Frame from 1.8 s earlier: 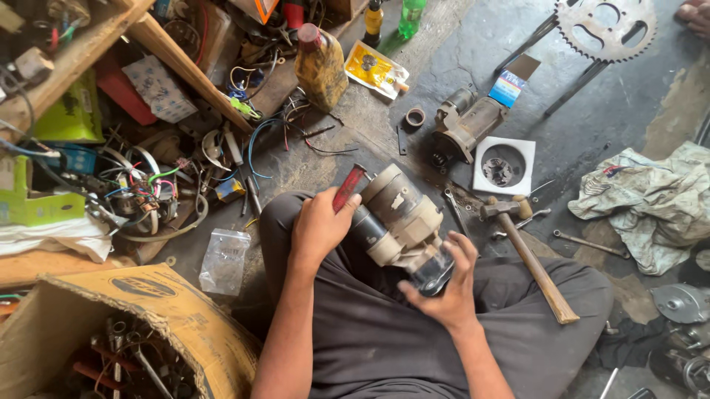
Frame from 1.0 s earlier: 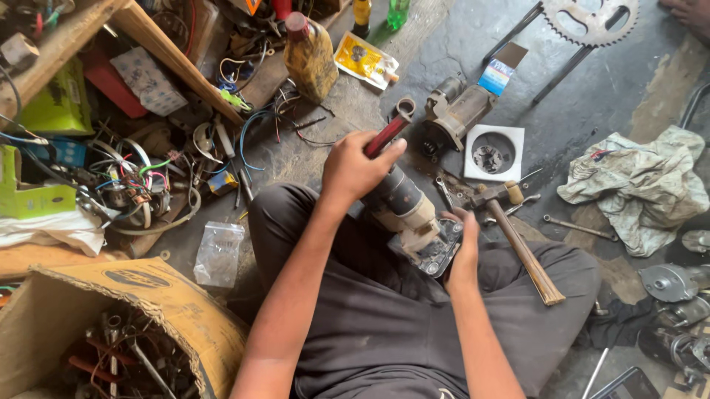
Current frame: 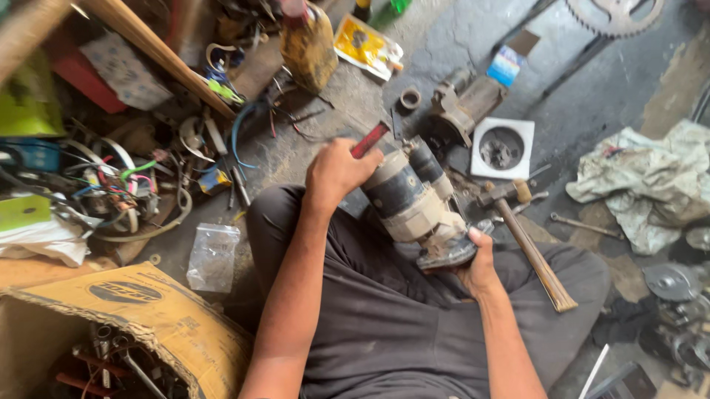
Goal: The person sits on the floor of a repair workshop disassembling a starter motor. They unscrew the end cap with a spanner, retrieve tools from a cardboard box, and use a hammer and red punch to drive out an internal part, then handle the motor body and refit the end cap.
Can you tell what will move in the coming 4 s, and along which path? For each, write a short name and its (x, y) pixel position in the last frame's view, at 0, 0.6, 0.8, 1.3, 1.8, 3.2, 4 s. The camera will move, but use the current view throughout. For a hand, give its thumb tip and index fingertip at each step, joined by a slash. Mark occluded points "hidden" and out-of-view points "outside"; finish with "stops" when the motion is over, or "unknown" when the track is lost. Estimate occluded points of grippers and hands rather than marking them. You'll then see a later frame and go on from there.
red punch: (367, 142) (508, 228) (497, 197) (501, 195) (491, 178) (488, 174) (496, 167)
wooden-handled hammer: (528, 244) (538, 260) (524, 242) (524, 239) (525, 222) (576, 243) (582, 252)
left hand: (379, 151)/(361, 161) (509, 229)/(497, 213) (504, 205)/(492, 188) (519, 183)/(487, 186) (515, 167)/(478, 174) (513, 151)/(483, 163) (507, 148)/(479, 159)
right hand: (475, 226)/(439, 223) (496, 236)/(503, 219) (515, 255)/(529, 242) (522, 240)/(543, 227) (521, 224)/(531, 219) (607, 228)/(586, 232) (612, 223)/(586, 219)

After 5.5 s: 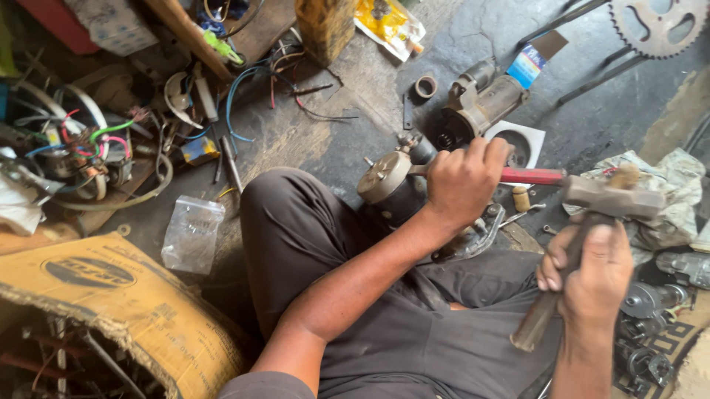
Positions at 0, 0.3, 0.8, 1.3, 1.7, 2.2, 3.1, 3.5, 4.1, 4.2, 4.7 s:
red punch: (506, 175) (506, 177) (510, 183) (492, 211) (493, 208) (493, 208) (486, 210) (477, 204) (482, 215) (484, 217) (478, 223)
wooden-handled hammer: (577, 249) (608, 269) (571, 292) (552, 294) (573, 290) (583, 293) (556, 282) (567, 282) (599, 336) (591, 322) (553, 305)
left hand: (508, 148)/(493, 157) (500, 150)/(493, 153) (509, 175)/(501, 165) (512, 207)/(482, 200) (516, 199)/(483, 197) (513, 199)/(479, 201) (507, 201)/(476, 202) (501, 194)/(469, 196) (499, 205)/(476, 201) (499, 209)/(478, 205) (489, 207)/(467, 209)
right hand: (619, 233)/(588, 228) (665, 231)/(627, 226) (612, 266)/(579, 262) (579, 268)/(555, 265) (596, 286)/(577, 268) (614, 293)/(588, 284) (593, 270)/(560, 264) (595, 288)/(575, 271) (688, 324)/(635, 311) (668, 315)/(615, 305) (590, 301)/(562, 279)

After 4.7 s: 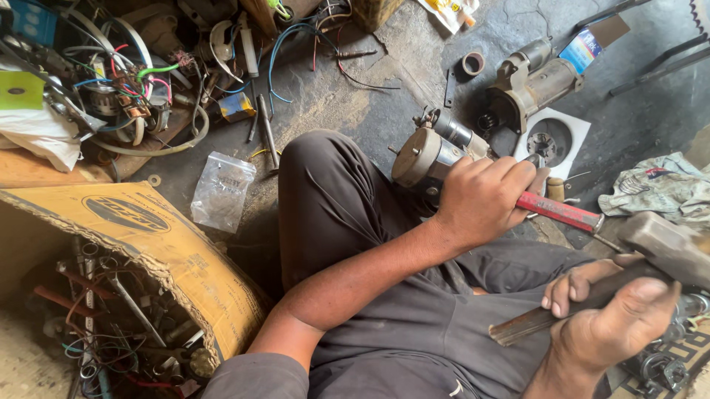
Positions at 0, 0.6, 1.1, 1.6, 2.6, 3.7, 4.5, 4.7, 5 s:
starter motor with black band and beige end cap: (437, 166) (437, 166) (472, 105) (478, 116) (465, 132) (446, 129) (435, 137) stops
red punch: (527, 201) (525, 211) (488, 150) (453, 103) (418, 88) (521, 144) (515, 141) stops
wooden-handled hammer: (605, 288) (644, 323) (580, 117) (517, 139) (503, 190) (594, 261) (588, 240) (566, 232) (618, 226)
left hand: (542, 185)/(518, 185) (529, 195)/(515, 191) (473, 162)/(460, 110) (451, 114)/(439, 104) (456, 83)/(421, 109) (530, 139)/(516, 137) (531, 127)/(508, 133) (526, 123)/(505, 132) (522, 131)/(503, 117)
right hand: (652, 285)/(614, 265) (680, 320)/(645, 305) (596, 67)/(579, 74) (538, 94)/(519, 95) (549, 131)/(524, 126) (643, 254)/(615, 232) (621, 215)/(596, 210) (598, 199)/(579, 199) (678, 199)/(635, 199)

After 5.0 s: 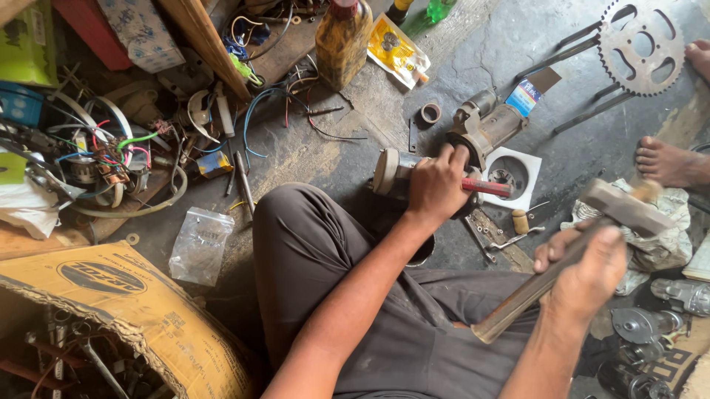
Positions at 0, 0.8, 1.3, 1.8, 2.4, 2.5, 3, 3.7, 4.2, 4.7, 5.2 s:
red punch: (470, 185) (481, 168) (474, 154) (478, 154) (479, 166) (478, 165) (474, 156) (471, 171) stops
wooden-handled hammer: (568, 257) (517, 257) (529, 264) (517, 264) (516, 270) (514, 270) (560, 240) (570, 234) (547, 235) (558, 242) (541, 231)
left hand: (478, 173)/(460, 162) (479, 160)/(465, 162) (479, 156)/(458, 152) (467, 159)/(459, 149) (476, 174)/(460, 163) (476, 167)/(459, 163) (472, 161)/(455, 155) (468, 172)/(456, 164) (468, 169)/(456, 159) stops
right hand: (612, 230)/(580, 231) (543, 223)/(526, 225) (554, 230)/(535, 233) (542, 230)/(524, 233) (536, 235)/(520, 236) (536, 235)/(521, 236) (589, 207)/(563, 209) (582, 182)/(562, 195) (567, 197)/(544, 206) (585, 185)/(565, 202) (561, 184)/(542, 197)

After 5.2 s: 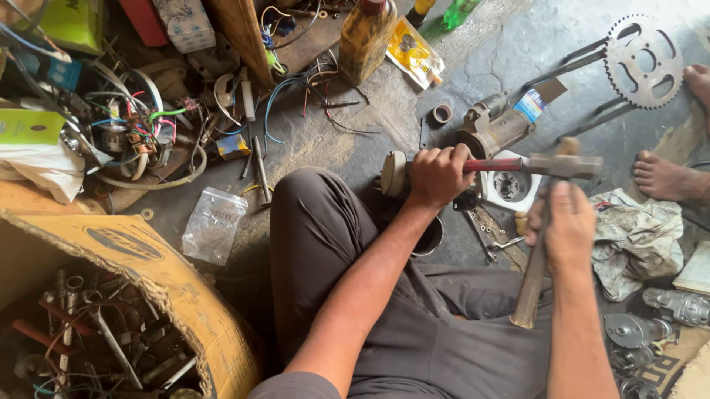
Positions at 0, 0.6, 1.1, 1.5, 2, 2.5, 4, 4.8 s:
starter motor with black band and beige end cap: (406, 177) (406, 177) (406, 177) (406, 177) (406, 177) (406, 177) (406, 177) (423, 165)
red punch: (477, 165) (474, 169) (468, 163) (472, 170) (468, 163) (469, 167) (457, 150) (335, 138)
wooden-handled hammer: (546, 227) (581, 237) (559, 227) (557, 241) (540, 226) (573, 242) (549, 264) (549, 264)
left hand: (474, 163)/(463, 159) (475, 166)/(462, 161) (470, 161)/(458, 158) (470, 165)/(458, 162) (469, 154)/(457, 156) (467, 164)/(454, 158) (458, 139)/(449, 139) (387, 193)/(403, 136)
right hand: (567, 182)/(548, 195) (613, 198)/(583, 210) (582, 183)/(562, 195) (577, 198)/(553, 211) (563, 178)/(544, 193) (617, 200)/(580, 209) (474, 211)/(484, 173) (406, 198)/(414, 140)

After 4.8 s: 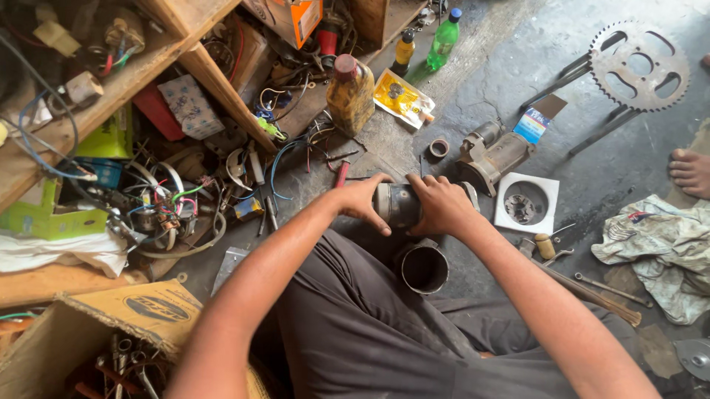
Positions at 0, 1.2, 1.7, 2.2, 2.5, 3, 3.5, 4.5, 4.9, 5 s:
starter motor with black band and beige end cap: (417, 205) (489, 287) (484, 292) (469, 288) (466, 279) (453, 275) (468, 298) (475, 321) stops
left hand: (389, 236)/(399, 177) (504, 335)/(507, 248) (483, 331)/(507, 249) (418, 297)/(448, 243) (411, 274)/(444, 236) (411, 274)/(435, 232) (433, 285)/(472, 253) (442, 302)/(476, 268) stops
right hand: (414, 236)/(412, 179) (455, 307)/(472, 260) (457, 303)/(478, 259) (437, 317)/(468, 272) (432, 310)/(453, 279) (418, 285)/(413, 255) (471, 296)/(471, 270) (481, 299)/(491, 278) (483, 312)/(489, 281) (481, 312)/(488, 280)

